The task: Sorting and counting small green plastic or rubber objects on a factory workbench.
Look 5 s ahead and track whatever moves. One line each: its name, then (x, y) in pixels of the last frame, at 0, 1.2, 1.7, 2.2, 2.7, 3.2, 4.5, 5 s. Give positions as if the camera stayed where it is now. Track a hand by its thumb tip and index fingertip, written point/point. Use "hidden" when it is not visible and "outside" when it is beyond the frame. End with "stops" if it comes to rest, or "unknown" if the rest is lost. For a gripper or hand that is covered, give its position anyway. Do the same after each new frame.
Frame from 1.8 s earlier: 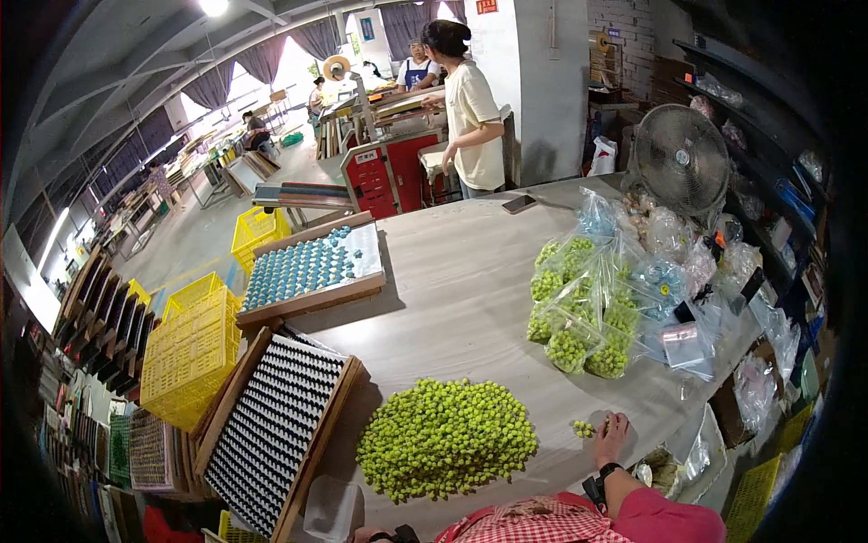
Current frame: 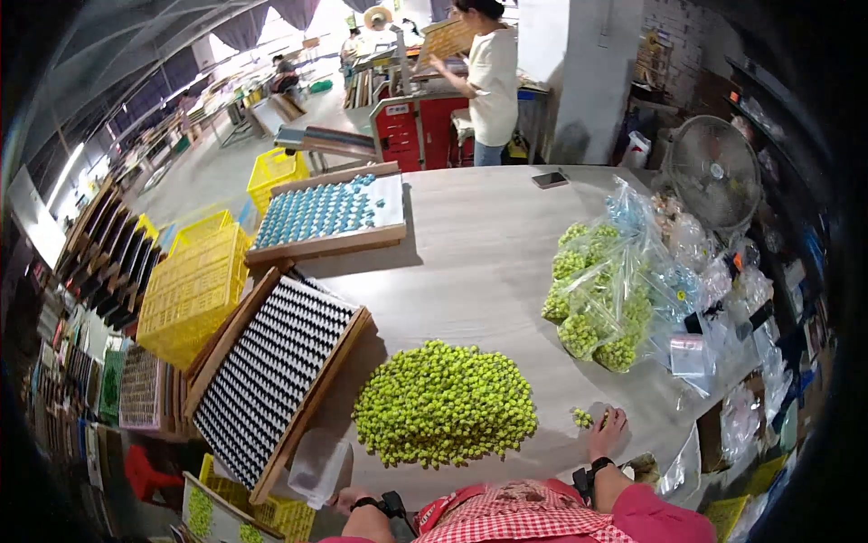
small cluster of green pieces: (582, 417) (582, 417) (582, 417) (582, 417) (581, 416) (593, 414) stops
left hand: (350, 493)/(333, 490) (362, 501)/(351, 504) (338, 502)/(334, 501) (312, 494)/(318, 499) (264, 516)/(285, 521) (296, 510)/(301, 511) (322, 500)/(330, 509) (323, 501)/(333, 511)
right hand: (603, 420)/(611, 409) (603, 426)/(616, 408) (603, 423)/(609, 411) (596, 417)/(600, 407) (572, 412)/(579, 402) (580, 409)/(588, 394) (554, 433)/(557, 421) (541, 432)/(543, 419)

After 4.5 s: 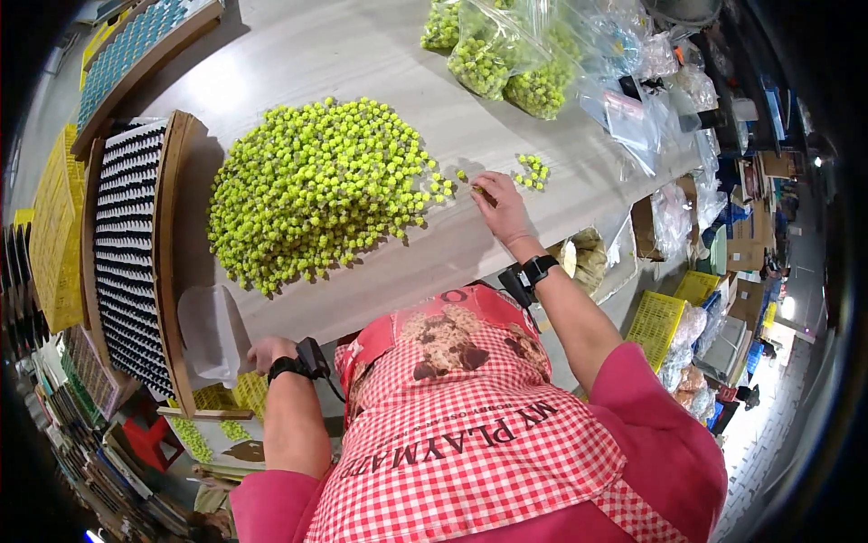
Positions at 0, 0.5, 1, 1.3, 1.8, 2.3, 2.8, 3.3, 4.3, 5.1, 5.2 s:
small bunch of green pieces: (445, 186) (444, 188) (472, 182) (470, 183) (478, 178) hidden hidden hidden hidden hidden hidden
small bunch of green pieces: hidden hidden hidden hidden hidden hidden (448, 178) (454, 175) (494, 167) (506, 161) (506, 161)
right hand: (473, 199)/(473, 182) (455, 198)/(454, 180) (475, 193)/(481, 170) (481, 195)/(483, 176) (464, 190)/(463, 176) (454, 178)/(445, 151) (459, 188)/(446, 160) (464, 166)/(449, 157) (493, 180)/(488, 162) (455, 186)/(443, 171) (460, 184)/(449, 169)

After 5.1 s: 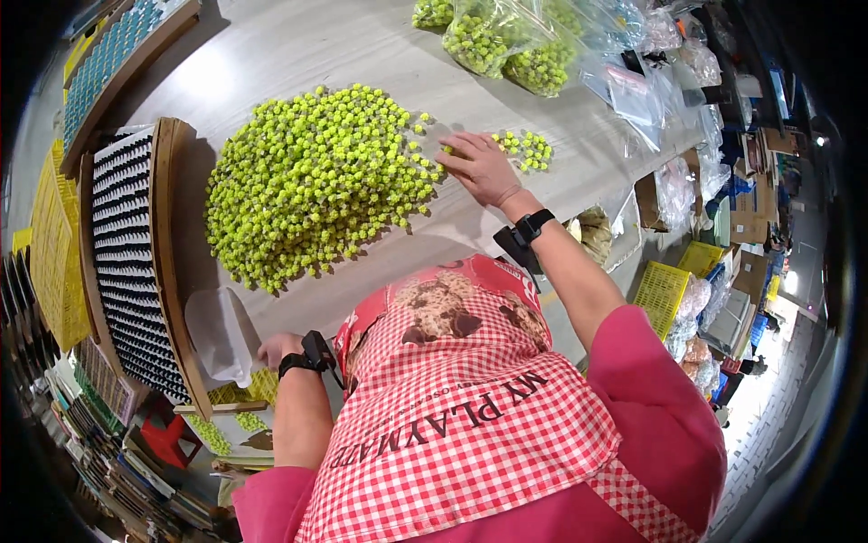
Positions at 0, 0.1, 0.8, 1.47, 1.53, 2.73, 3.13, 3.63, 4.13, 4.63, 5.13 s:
small bunch of green pieces: hidden hidden hidden hidden hidden (448, 138) (446, 139) (449, 135) (484, 142) hidden hidden
right hand: (456, 169)/(443, 154) (461, 166)/(449, 151) (432, 140)/(426, 129) (456, 164)/(450, 150) (469, 159)/(464, 145) (470, 151)/(461, 121) (465, 149)/(458, 133) (435, 136)/(434, 119) (471, 146)/(470, 132) (427, 131)/(420, 112) (439, 124)/(437, 114)

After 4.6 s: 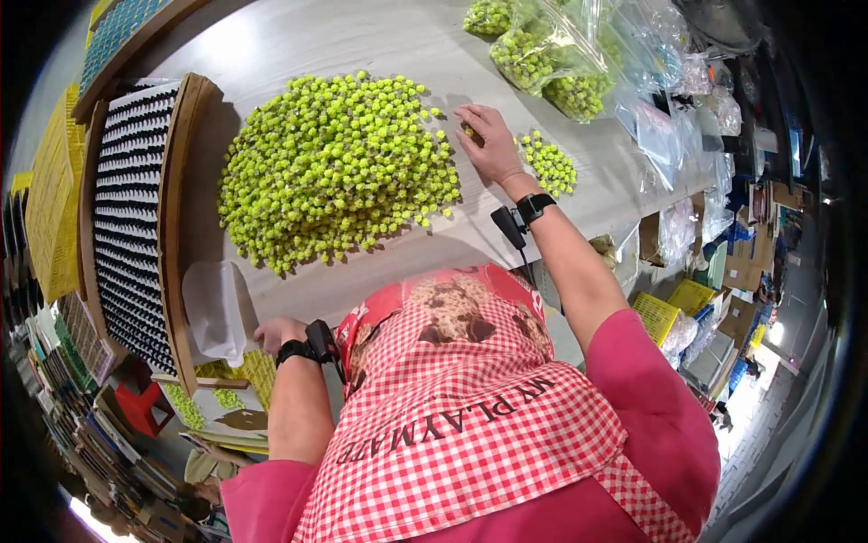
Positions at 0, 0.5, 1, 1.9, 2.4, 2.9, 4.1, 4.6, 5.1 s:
small bunch of green pieces: hidden hidden hidden (468, 163) (466, 161) (510, 156) hidden hidden hidden
right hand: (459, 135)/(456, 114) (472, 129)/(472, 120) (454, 179)/(444, 150) (484, 156)/(476, 143) (478, 163)/(474, 150) (509, 159)/(510, 144) (479, 179)/(477, 165) (453, 138)/(449, 117) (437, 142)/(431, 124)

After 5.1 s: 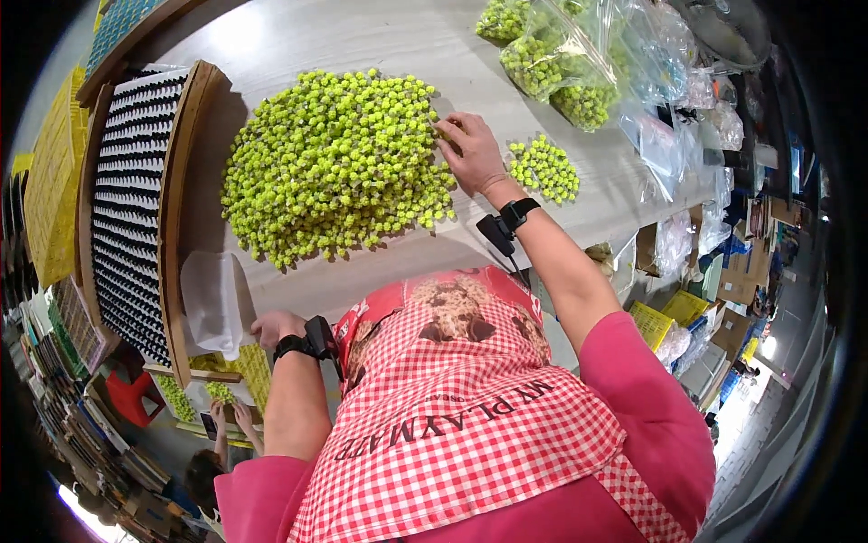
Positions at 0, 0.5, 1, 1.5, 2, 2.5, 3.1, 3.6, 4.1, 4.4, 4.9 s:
small bunch of green pieces: hidden hidden hidden (466, 160) (467, 163) (498, 161) (502, 160) hidden hidden hidden hidden
small bunch of green pieces: hidden hidden hidden (465, 190) (465, 190) (465, 190) (466, 186) (490, 176) hidden hidden hidden
right hand: (444, 144)/(440, 125) (508, 159)/(509, 139) (455, 199)/(437, 175) (494, 160)/(483, 137) (480, 169)/(478, 153) (498, 171)/(498, 156) (473, 197)/(476, 177) (484, 182)/(484, 165) (441, 124)/(435, 92) (417, 105)/(409, 79) (455, 154)/(449, 126)

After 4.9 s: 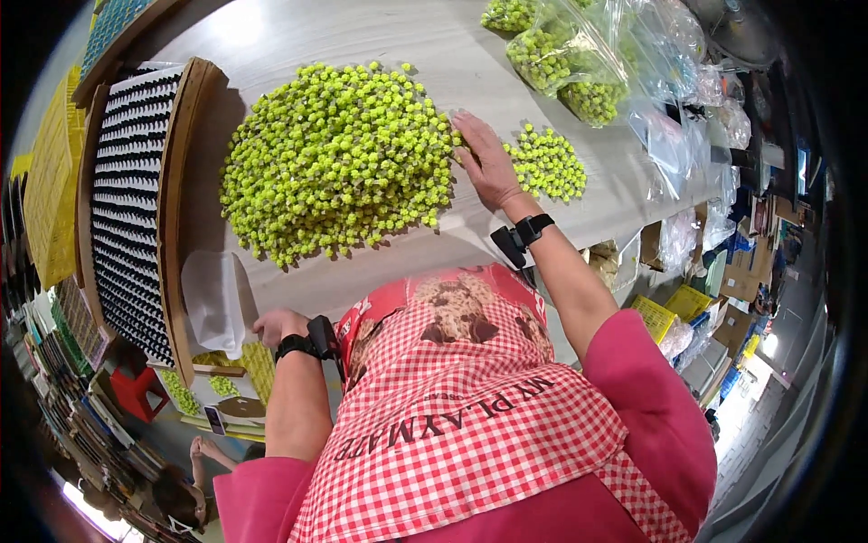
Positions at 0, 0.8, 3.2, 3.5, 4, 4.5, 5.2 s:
right hand: (461, 150)/(455, 121) (482, 155)/(478, 136) (481, 154)/(481, 137) (489, 155)/(489, 140) (476, 173)/(474, 159) (458, 162)/(455, 145) (503, 165)/(503, 146)

